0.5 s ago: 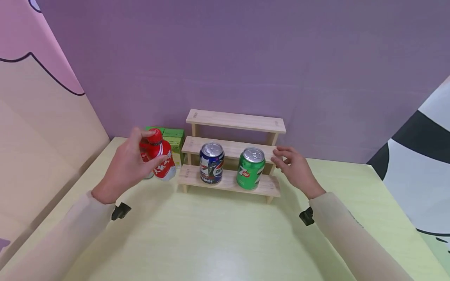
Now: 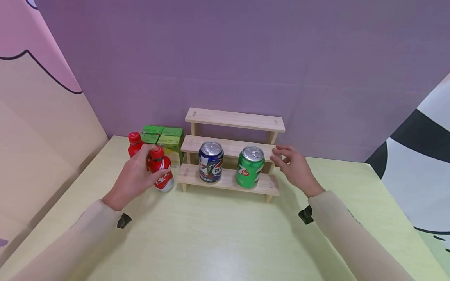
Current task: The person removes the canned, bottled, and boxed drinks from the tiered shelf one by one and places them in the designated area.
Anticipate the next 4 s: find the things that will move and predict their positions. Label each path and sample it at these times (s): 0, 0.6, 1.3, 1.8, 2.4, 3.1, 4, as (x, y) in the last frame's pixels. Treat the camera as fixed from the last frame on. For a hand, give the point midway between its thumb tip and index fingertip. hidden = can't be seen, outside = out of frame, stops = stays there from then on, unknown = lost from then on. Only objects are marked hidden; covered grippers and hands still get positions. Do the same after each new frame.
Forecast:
red and white drink bottle: (161, 169) (164, 160) stops
blue Pepsi can: (211, 162) (211, 162) (211, 162) (211, 162) (211, 163) (197, 168) (144, 190)
left hand: (173, 161) (175, 151) (181, 149) (217, 158) (223, 158) (208, 165) (156, 186)

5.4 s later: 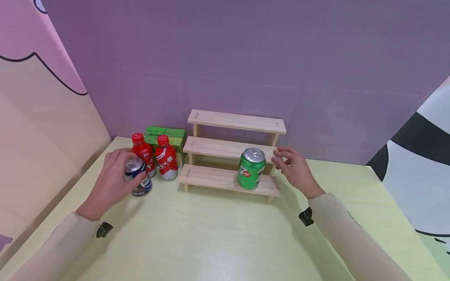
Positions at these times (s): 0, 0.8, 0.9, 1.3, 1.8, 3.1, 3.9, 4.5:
green 7UP can: (251, 169) (251, 169) (251, 169) (251, 169) (251, 169) (211, 182) (162, 206) (161, 186)
left hand: (152, 166) (207, 166) (215, 166) (247, 167) (260, 166) (222, 179) (174, 203) (169, 183)

